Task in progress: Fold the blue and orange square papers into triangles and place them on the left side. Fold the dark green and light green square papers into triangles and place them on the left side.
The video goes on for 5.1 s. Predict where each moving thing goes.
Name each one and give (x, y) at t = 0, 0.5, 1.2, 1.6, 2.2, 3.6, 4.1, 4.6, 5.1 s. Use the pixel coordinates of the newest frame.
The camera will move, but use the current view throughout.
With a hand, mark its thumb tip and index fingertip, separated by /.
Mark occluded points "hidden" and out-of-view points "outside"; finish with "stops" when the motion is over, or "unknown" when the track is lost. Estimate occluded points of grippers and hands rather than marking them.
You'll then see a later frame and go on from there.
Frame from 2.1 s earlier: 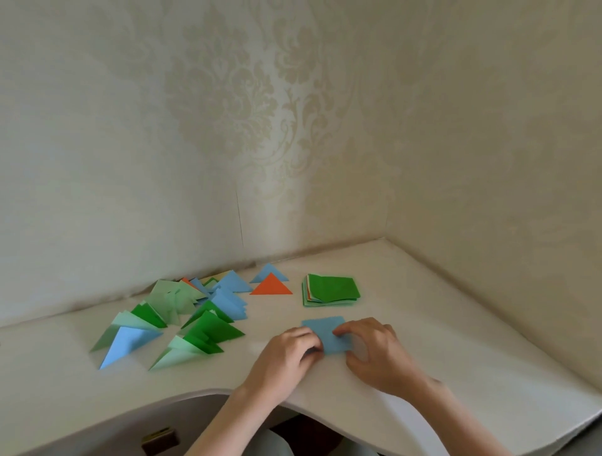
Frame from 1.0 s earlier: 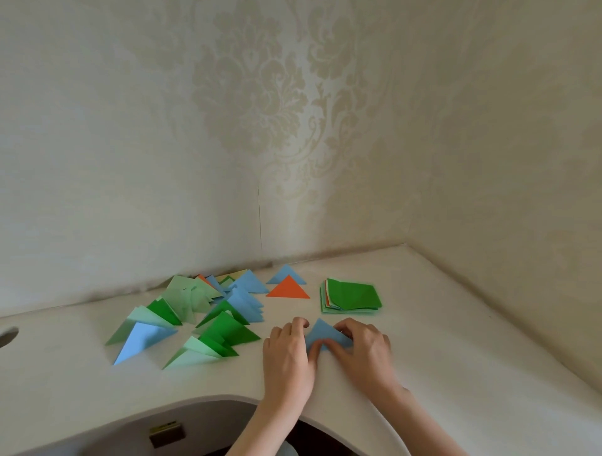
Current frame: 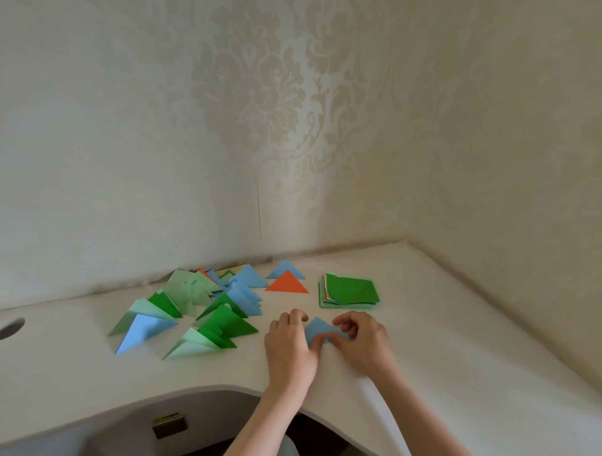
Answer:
blue paper: (320, 330) (320, 333) (300, 306) (293, 292) (293, 289) (288, 292) stops
dark green paper: (352, 290) (352, 290) (344, 287) (350, 288) (350, 294) (358, 326) (354, 326) (357, 329) (351, 331)
left hand: (323, 328)/(308, 317) (302, 329)/(300, 318) (284, 299)/(286, 295) (281, 286)/(279, 280) (292, 302)/(295, 296) (335, 335)/(343, 326) (329, 340)/(341, 328) (342, 340)/(346, 340) (349, 340)/(342, 324)
right hand: (328, 332)/(334, 323) (339, 333)/(336, 325) (340, 299)/(343, 282) (343, 316)/(343, 317) (357, 303)/(359, 307) (353, 344)/(353, 331) (361, 342)/(363, 343) (361, 356)/(365, 354) (351, 345)/(365, 349)

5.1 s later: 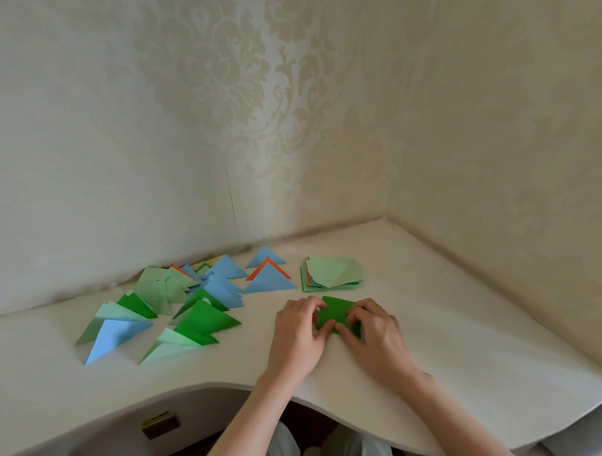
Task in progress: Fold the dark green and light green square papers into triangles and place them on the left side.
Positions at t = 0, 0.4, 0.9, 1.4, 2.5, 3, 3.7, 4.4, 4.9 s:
dark green paper: (336, 312) (338, 315) (344, 309) (338, 328) (315, 321) (312, 325) (314, 323) (277, 292) (277, 290)
left hand: (334, 321)/(327, 306) (326, 319)/(324, 304) (338, 327)/(347, 311) (346, 346)/(334, 325) (312, 317)/(306, 310) (285, 325)/(292, 316) (308, 319)/(304, 313) (263, 297)/(257, 281) (278, 305)/(275, 304)
right hand: (337, 326)/(351, 328) (345, 330)/(351, 317) (347, 329)/(350, 316) (387, 339)/(354, 310) (317, 319)/(324, 306) (334, 328)/(330, 314) (334, 326)/(324, 316) (325, 281)/(323, 281) (339, 299)/(340, 299)

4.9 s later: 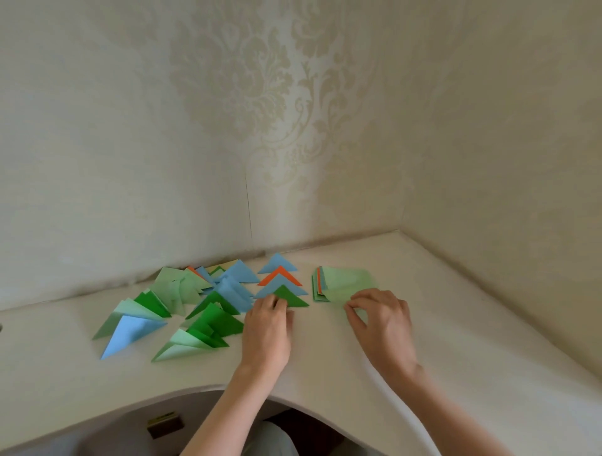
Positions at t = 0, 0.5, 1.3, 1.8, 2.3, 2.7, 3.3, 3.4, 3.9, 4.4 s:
light green paper: (348, 284) (353, 316) (348, 321) (345, 326) (349, 325) (348, 322) (347, 326) (353, 327) (358, 337) (331, 339)
left hand: (288, 313)/(286, 311) (329, 330)/(335, 318) (328, 328)/(336, 319) (321, 337)/(335, 329) (335, 329)/(334, 329) (348, 329)/(339, 313) (326, 329)/(339, 315) (339, 336)/(351, 320) (364, 350)/(356, 336) (315, 346)/(321, 334)
right hand: (350, 310)/(351, 311) (345, 338)/(347, 340) (347, 334)/(348, 325) (352, 340)/(354, 342) (353, 341)/(357, 346) (350, 337)/(356, 332) (356, 343)/(356, 327) (356, 341)/(356, 326) (384, 352)/(369, 316) (345, 350)/(344, 327)

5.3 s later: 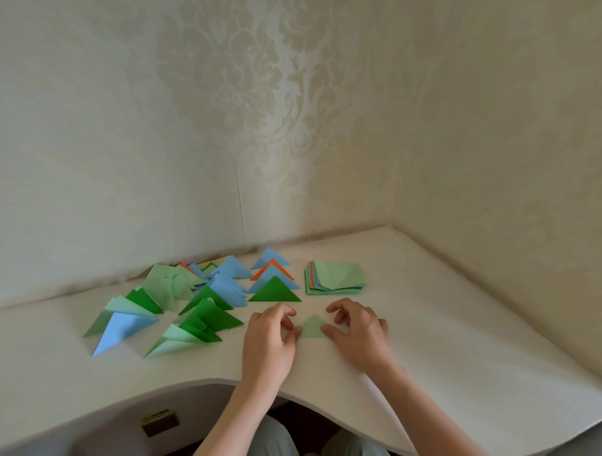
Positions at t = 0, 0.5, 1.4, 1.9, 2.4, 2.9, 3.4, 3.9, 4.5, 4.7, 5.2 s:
light green paper: (313, 328) (317, 326) (279, 305) (276, 304) (294, 300) (271, 297) stops
light green paper: (340, 275) (340, 275) (340, 275) (334, 271) (339, 306) (344, 302) (342, 306) (337, 309) (342, 313) (342, 315) (338, 315)
left hand: (298, 326)/(297, 314) (310, 328)/(303, 318) (270, 304)/(266, 291) (264, 307)/(267, 300) (293, 308)/(299, 293) (331, 321)/(331, 307) (325, 320)/(328, 309) (309, 328)/(328, 309) (326, 323)/(330, 320) (328, 322)/(330, 314) (338, 324)/(328, 307)
right hand: (323, 322)/(329, 310) (331, 324)/(328, 313) (330, 287)/(334, 275) (335, 281)/(331, 286) (344, 328)/(345, 335) (335, 326)/(337, 316) (338, 328)/(337, 312) (336, 321)/(340, 323) (354, 326)/(354, 326) (345, 335)/(352, 334) (342, 332)/(356, 335)

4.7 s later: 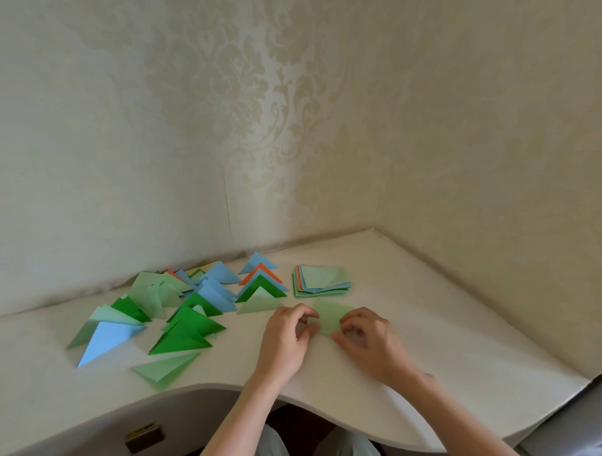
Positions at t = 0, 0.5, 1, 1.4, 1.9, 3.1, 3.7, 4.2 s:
light green paper: (330, 316) (326, 315) (328, 318) (334, 319) (334, 327) (304, 323) stops
left hand: (317, 323)/(319, 315) (327, 325)/(317, 308) (312, 322)/(310, 306) (315, 321)/(326, 308) (346, 346)/(330, 318) (299, 326)/(291, 318) (272, 332)/(279, 320) (303, 322)/(282, 306)
right hand: (334, 335)/(341, 333) (330, 333)/(344, 335) (338, 333)/(343, 322) (339, 332)/(343, 321) (376, 341)/(347, 317) (301, 322)/(313, 312) (319, 328)/(319, 318) (317, 327)/(317, 318)

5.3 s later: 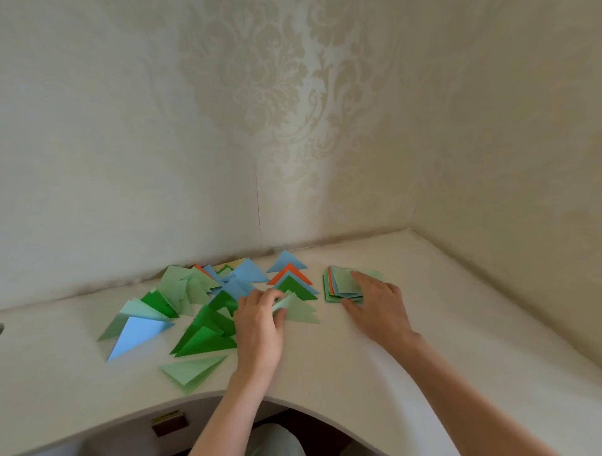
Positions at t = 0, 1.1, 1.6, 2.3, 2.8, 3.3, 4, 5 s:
light green paper: (350, 280) (369, 327) (374, 320) (367, 327) stops
left hand: (282, 314)/(280, 299) (337, 336)/(344, 319) (361, 335)/(362, 325) (351, 336)/(358, 326) (343, 341)/(362, 325) (350, 337)/(360, 335) (362, 336)/(352, 319) (366, 347)/(375, 333)
right hand: (346, 292)/(354, 267) (372, 346)/(365, 349) (364, 336)/(365, 334) (373, 344)/(370, 333) (373, 332)/(375, 339) (378, 346)/(380, 333) (364, 341)/(377, 347) (375, 346)/(379, 338)

